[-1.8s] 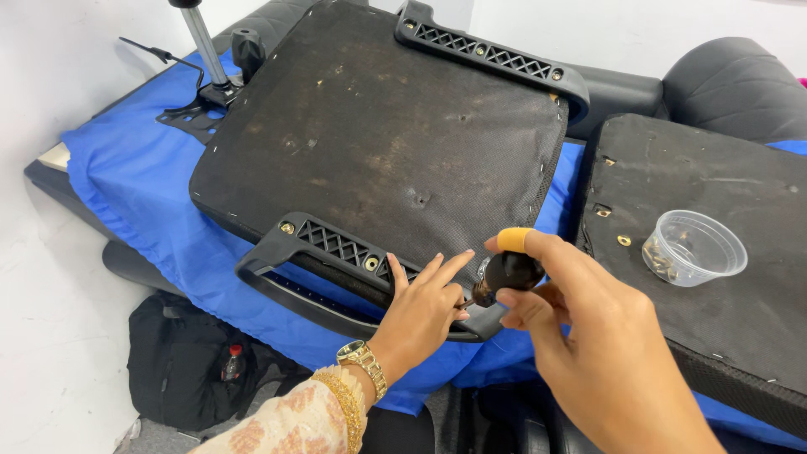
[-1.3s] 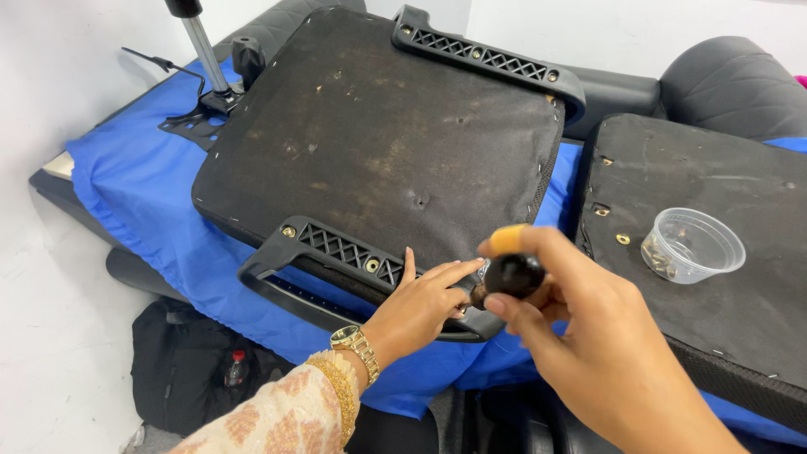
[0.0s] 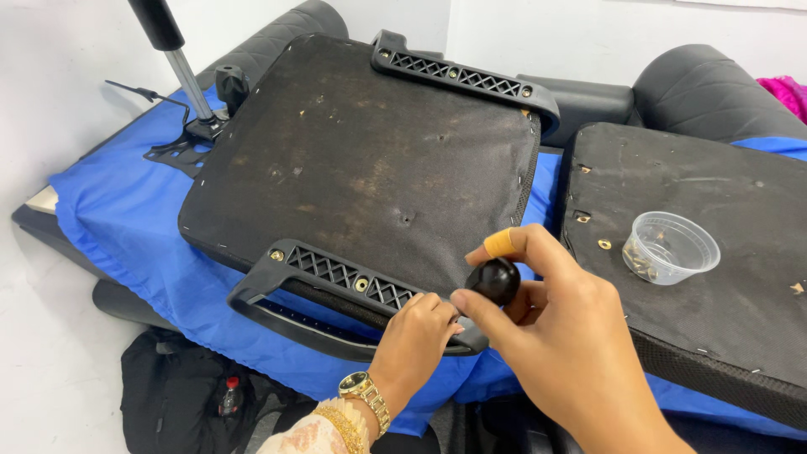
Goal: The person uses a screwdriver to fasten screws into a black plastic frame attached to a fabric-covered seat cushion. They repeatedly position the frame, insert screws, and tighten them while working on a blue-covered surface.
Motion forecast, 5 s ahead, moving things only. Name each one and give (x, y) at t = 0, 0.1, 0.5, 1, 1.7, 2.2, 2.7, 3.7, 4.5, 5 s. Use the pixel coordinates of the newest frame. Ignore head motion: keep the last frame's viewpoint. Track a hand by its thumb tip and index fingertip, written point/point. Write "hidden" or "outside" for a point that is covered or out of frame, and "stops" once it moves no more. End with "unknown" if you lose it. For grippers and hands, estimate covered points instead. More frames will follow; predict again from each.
black-handled screwdriver: (489, 284) (479, 280) (491, 287) (497, 298) (481, 301) (489, 292) (461, 286) (459, 286) (476, 303) (475, 282)
left hand: (460, 328)/(449, 322) (460, 329)/(448, 326) (451, 319)/(449, 321) (444, 325)/(444, 327) (445, 320)/(453, 326) (451, 327)/(442, 329) (446, 325)/(451, 321) (462, 326)/(457, 343) (448, 329)/(456, 329) (457, 327)/(445, 324)
right hand: (474, 305)/(495, 273) (474, 307)/(463, 254) (467, 303)/(507, 278) (468, 304)/(512, 274) (454, 316)/(490, 284) (466, 313)/(483, 266) (462, 315)/(436, 265) (443, 305)/(460, 265) (439, 302)/(469, 281) (467, 304)/(471, 261)

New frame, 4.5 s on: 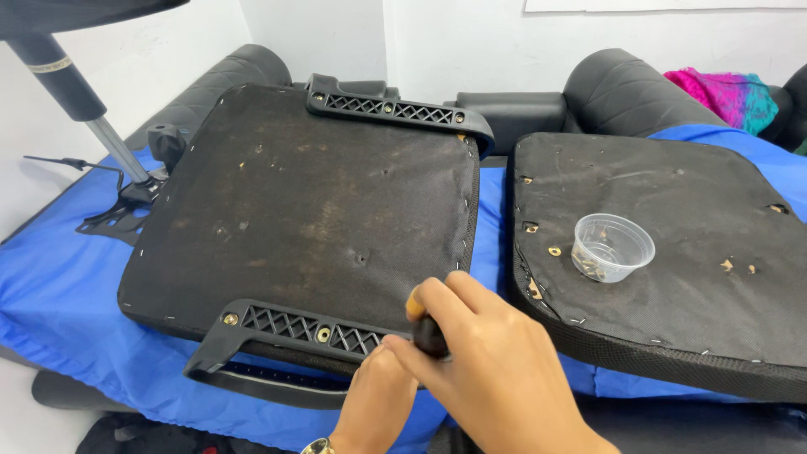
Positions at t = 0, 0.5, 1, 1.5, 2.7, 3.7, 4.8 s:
black-handled screwdriver: (429, 335) (421, 318) (416, 331) (437, 324) hidden (410, 331) hidden
left hand: (417, 359)/(425, 357) (425, 355)/(413, 354) (431, 345)/(435, 347) (422, 343)/(425, 319) (451, 358)/(447, 316) (446, 375)/(465, 354) (424, 327)/(429, 307)
right hand: (392, 341)/(419, 315) (417, 341)/(414, 298) (424, 353)/(398, 310) (365, 326)/(376, 303) (355, 278)/(373, 304) (354, 290)/(362, 310) (405, 215)/(415, 240)

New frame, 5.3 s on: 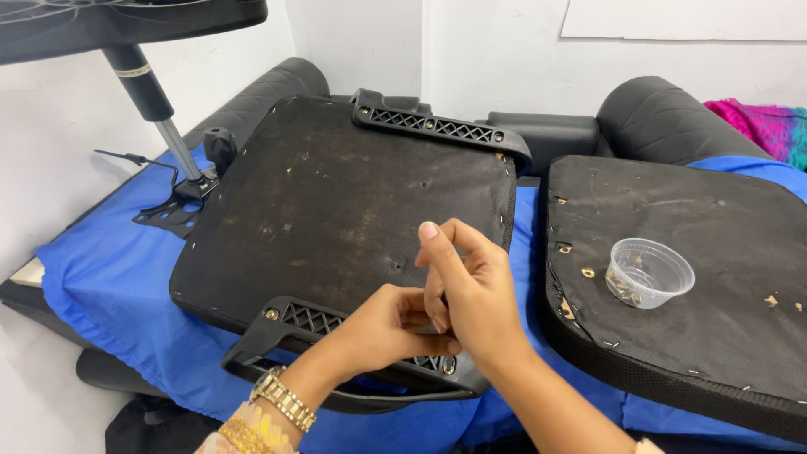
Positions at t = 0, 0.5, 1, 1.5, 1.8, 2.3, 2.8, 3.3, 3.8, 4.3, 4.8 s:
black-handled screwdriver: hidden (460, 304) (463, 300) (461, 322) (484, 315) (474, 310) (470, 326) (458, 308) (463, 306) (452, 305) (459, 303)
left hand: (453, 351)/(453, 334) (456, 342)/(457, 320) (460, 344)/(460, 320) (454, 363)/(470, 330) (429, 374)/(438, 340) (437, 371)/(427, 343) (443, 367)/(430, 329) (463, 348)/(452, 341) (454, 356)/(458, 314) (452, 353)/(457, 322) (455, 350)/(460, 330)
right hand: (430, 229)/(428, 267) (413, 252)/(414, 286) (429, 227)/(413, 255) (477, 241)/(452, 252) (508, 219)/(524, 227) (495, 289)/(487, 251) (459, 290)/(470, 290) (467, 288)/(457, 263) (435, 302)/(482, 266) (458, 321)/(460, 275) (447, 319)/(444, 275)

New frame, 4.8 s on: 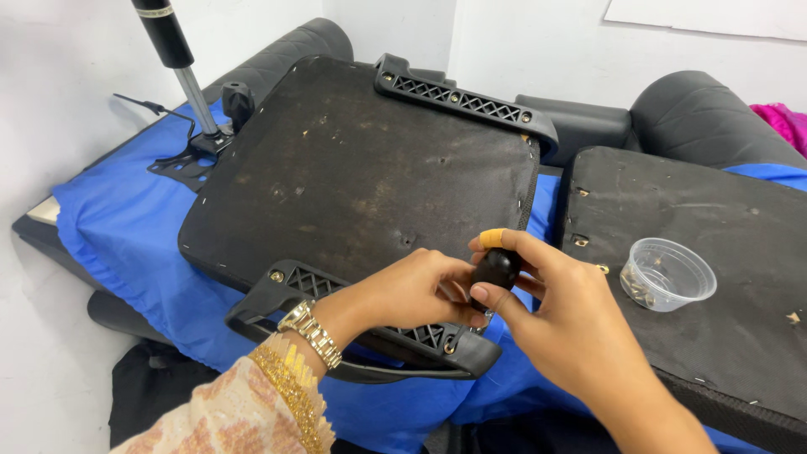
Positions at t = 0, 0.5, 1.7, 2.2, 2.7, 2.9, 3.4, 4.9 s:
black-handled screwdriver: (493, 276) (485, 277) (486, 286) (484, 283) (485, 282) (485, 290) (498, 295) (562, 291)
black seat cushion with armrests: (366, 195) (366, 195) (366, 195) (366, 195) (366, 195) (366, 195) (366, 195) (380, 187)
left hand: (479, 325)/(484, 306) (476, 325)/(487, 303) (490, 333)/(509, 308) (490, 323)/(496, 300) (514, 329)/(508, 327) (507, 331)/(510, 325) (512, 333)/(516, 327) (335, 246)/(358, 262)
right hand: (479, 291)/(480, 247) (484, 291)/(471, 248) (482, 299)/(468, 252) (467, 302)/(454, 243) (471, 292)/(492, 250) (477, 301)/(464, 260) (471, 310)/(475, 232) (506, 205)/(527, 248)

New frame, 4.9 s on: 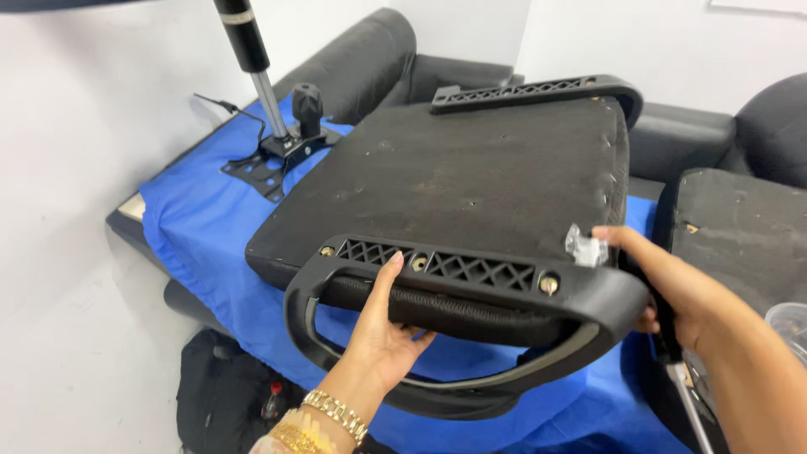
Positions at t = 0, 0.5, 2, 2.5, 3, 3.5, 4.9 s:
black-handled screwdriver: (668, 347) (684, 326) (655, 370) (524, 368) (489, 331) (492, 330) (622, 156)
black seat cushion with armrests: (454, 202) (447, 158) (432, 159) (432, 169) (402, 156) (364, 140) (394, 155)
left hand: (396, 262)/(417, 276) (416, 219)/(436, 239) (455, 214)/(454, 245) (454, 215)/(455, 246) (454, 223)/(465, 263) (463, 243)/(467, 271) (479, 267)/(492, 225)
right hand: (601, 231)/(624, 286) (640, 197)/(631, 240) (649, 244)/(698, 264) (547, 260)/(535, 292) (524, 226)/(498, 268) (515, 236)/(503, 265) (622, 91)/(683, 29)

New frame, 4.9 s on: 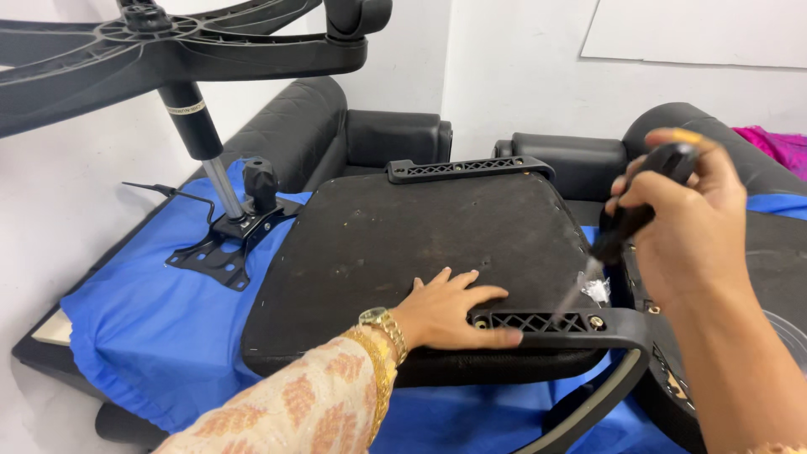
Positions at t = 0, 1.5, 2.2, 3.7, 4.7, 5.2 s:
black-handled screwdriver: (618, 231) (677, 313) stops
black seat cushion with armrests: (422, 259) (440, 261) (452, 278) (452, 278) (445, 290) (441, 273)
left hand: (508, 341)/(498, 292) (572, 231)/(577, 209) (460, 205)/(446, 185) (451, 192)/(418, 185) (443, 192)/(412, 184) (444, 191)/(412, 182)
right hand: (618, 188)/(652, 138) (585, 251)/(592, 239) (532, 246)/(584, 230) (714, 362)/(703, 391) (656, 324)/(680, 341) (602, 320)/(669, 385)

